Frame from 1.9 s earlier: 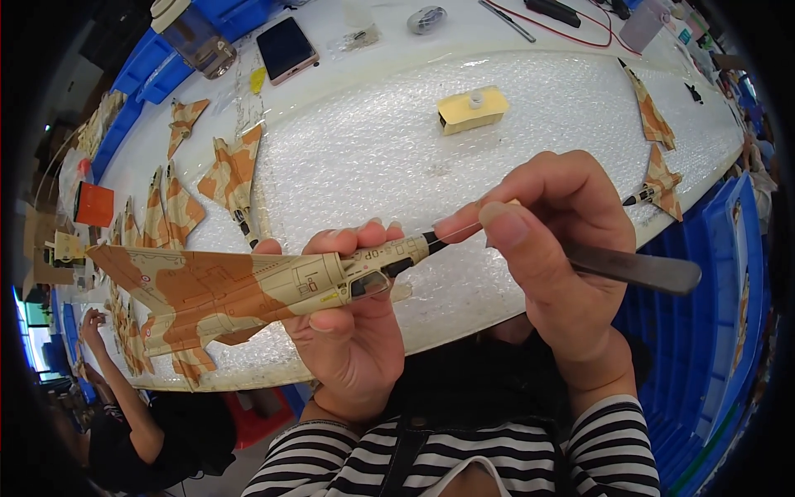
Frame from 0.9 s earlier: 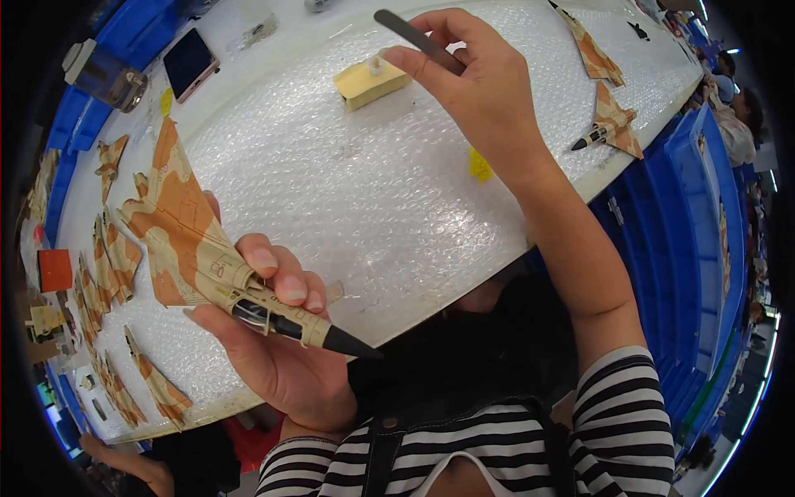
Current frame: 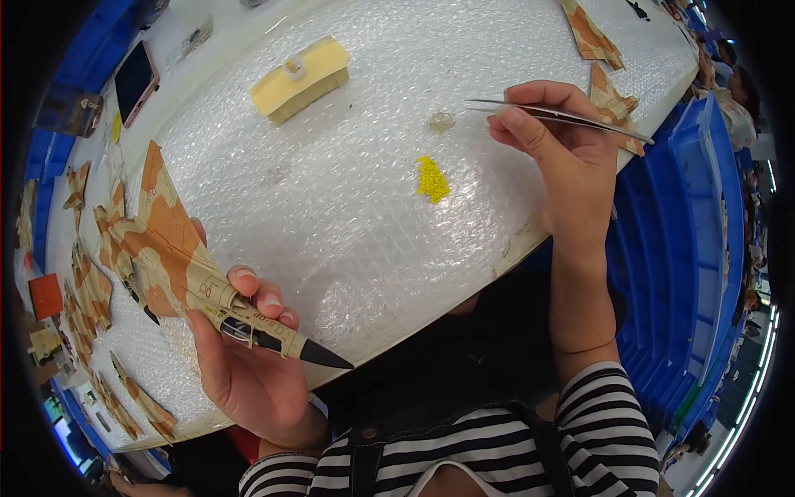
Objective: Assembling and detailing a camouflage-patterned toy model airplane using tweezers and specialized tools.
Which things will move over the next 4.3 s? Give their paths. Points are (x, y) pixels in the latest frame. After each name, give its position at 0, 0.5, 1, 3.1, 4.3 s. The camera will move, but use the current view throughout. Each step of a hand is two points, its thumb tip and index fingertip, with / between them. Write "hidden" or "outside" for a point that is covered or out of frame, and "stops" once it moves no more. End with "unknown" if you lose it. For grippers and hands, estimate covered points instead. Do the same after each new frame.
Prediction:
camouflage model jet: (186, 276) (180, 276) (178, 277) (218, 277) hidden
metal tweezers: (559, 118) (550, 132) (553, 138) (376, 156) (425, 242)
tiny beige model part: hidden hidden (458, 129) (285, 258) (310, 312)
left hand: (190, 313)/(205, 233) (187, 319)/(196, 240) (185, 319)/(192, 244) (229, 314)/(243, 233) unknown
right hand: (520, 103)/(518, 105) (492, 132)/(500, 117) (496, 140)/(505, 123) (325, 183)/(341, 177) (372, 265)/(389, 233)

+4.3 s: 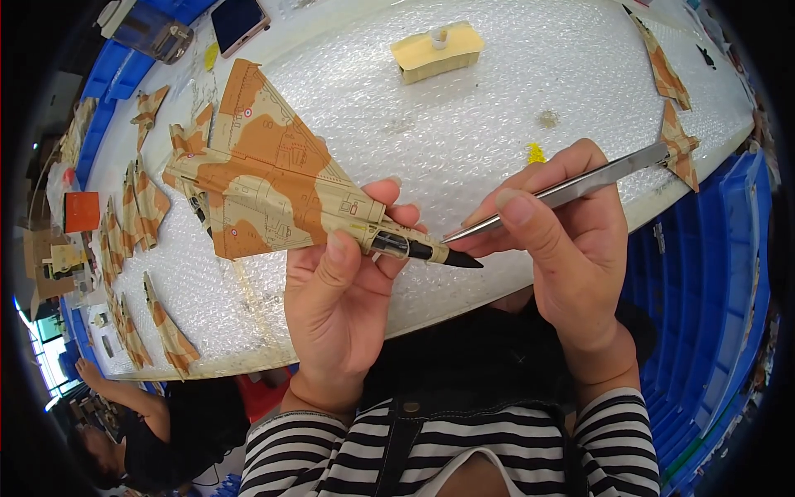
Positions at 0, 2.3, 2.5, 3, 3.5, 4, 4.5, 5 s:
camouflage model jet: hidden (310, 198) (311, 196) (315, 194) (314, 196) (331, 190) hidden hidden
metal tweezers: (559, 195) (563, 205) (562, 203) (560, 204) (554, 204) (716, 240) (684, 492) (670, 487)
right hand: (516, 205)/(528, 185) (520, 202)/(541, 188) (519, 204)/(538, 185) (513, 212)/(533, 190) (513, 201)/(533, 188) (677, 197)/(658, 150) unknown

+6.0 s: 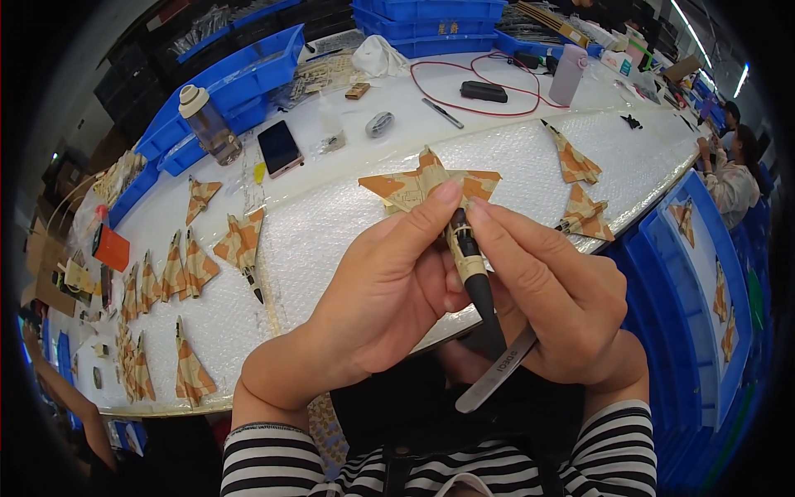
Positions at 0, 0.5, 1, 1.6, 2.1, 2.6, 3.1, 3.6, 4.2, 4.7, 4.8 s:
metal tweezers: (512, 357) (512, 359) (512, 360) (525, 355) (565, 308) (552, 313) (548, 327) (551, 326) (555, 328) (560, 318) (560, 319)
right hand: (490, 280)/(481, 224) (480, 301)/(484, 227) (478, 304)/(484, 228) (491, 284)/(484, 231) (483, 290)/(472, 242) (481, 292)/(473, 247) (481, 289)/(478, 241) (481, 296)/(494, 227) (483, 302)/(507, 226) (489, 302)/(520, 226) (489, 304)/(519, 230)

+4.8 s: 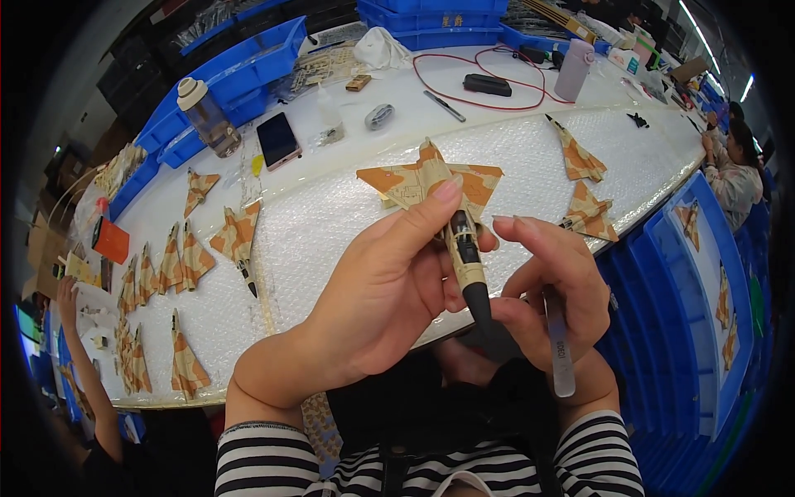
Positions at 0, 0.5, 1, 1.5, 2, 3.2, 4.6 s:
camouflage model jet: (446, 192) (446, 191) (454, 198) (449, 197) (508, 249) (508, 241) (383, 277)
metal tweezers: (556, 327) (559, 324) (627, 268) (610, 271) hidden (605, 296) (434, 180)
needle glue applicator: hidden hidden hidden hidden (406, 182) (406, 182) (371, 177)
right hand: (482, 307)/(514, 229) (483, 310)/(517, 229) (614, 227)/(603, 207) (581, 235)/(569, 222) (586, 244)/(563, 230) (571, 291)/(548, 253) (413, 188)/(409, 170)

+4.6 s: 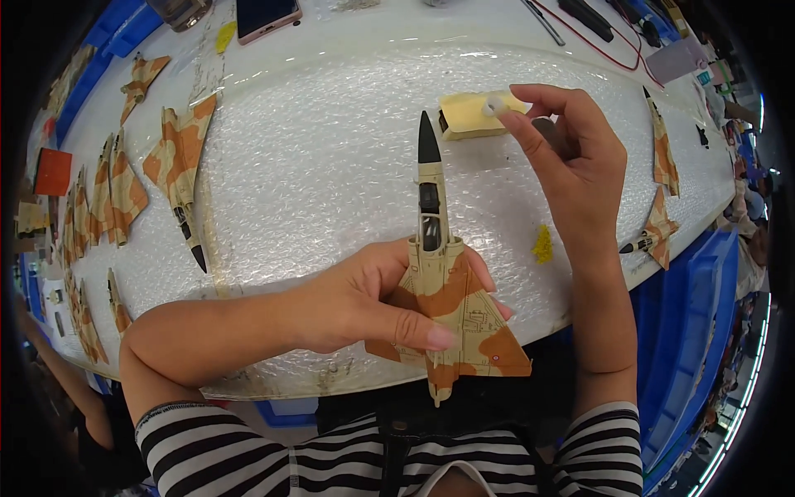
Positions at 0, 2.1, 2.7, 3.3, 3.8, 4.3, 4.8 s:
camouflage model jet: (437, 286) hidden (438, 300) (428, 272) (421, 259) stops
metal tweezers: (555, 134) hidden (581, 299) (597, 119) (582, 123) (625, 206) (569, 271)
needle glue applicator: (497, 108) hidden (450, 250) (522, 103) (500, 105) (498, 176) (450, 237)

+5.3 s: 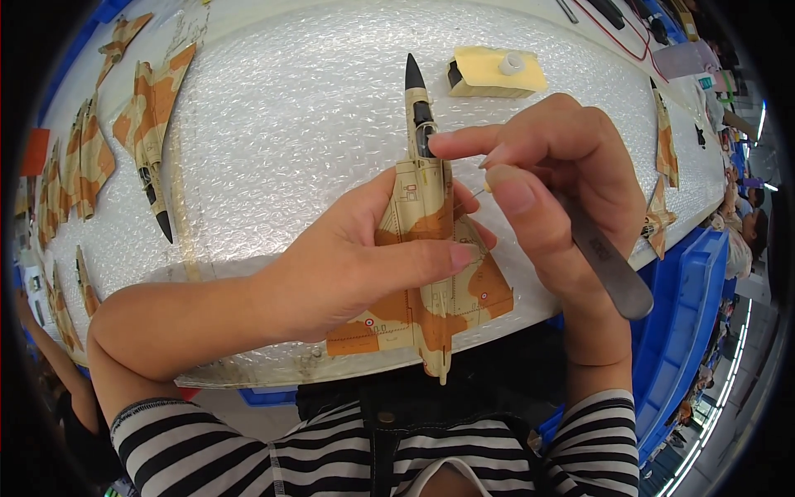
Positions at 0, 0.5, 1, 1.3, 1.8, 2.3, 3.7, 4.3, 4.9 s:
camouflage model jet: (430, 229) (430, 229) (424, 233) (421, 239) (414, 256) (414, 243) (422, 241) stops
metal tweezers: (599, 252) (597, 251) (667, 141) (599, 76) (651, 237) (625, 239) (630, 240) (622, 243) (590, 273)
needle glue applicator: (479, 193) (479, 191) (573, 76) (553, 63) (544, 77) stops
tiny yellow model part: hidden hidden hidden hidden hidden hidden hidden (559, 208) (500, 241)
left hand: (468, 256)/(470, 212) (467, 258)/(469, 211) (453, 264)/(465, 206) (447, 267)/(470, 206) (427, 277)/(460, 211) (422, 264)/(459, 211) (430, 271)/(471, 220) unknown
right hand: (501, 182)/(505, 165) (499, 183)/(505, 165) (594, 69)/(585, 63) (558, 43)/(559, 42) (680, 219)/(655, 199) (601, 224)/(609, 216) (602, 229)/(612, 222) (592, 230)/(602, 223) (534, 277)/(566, 256)

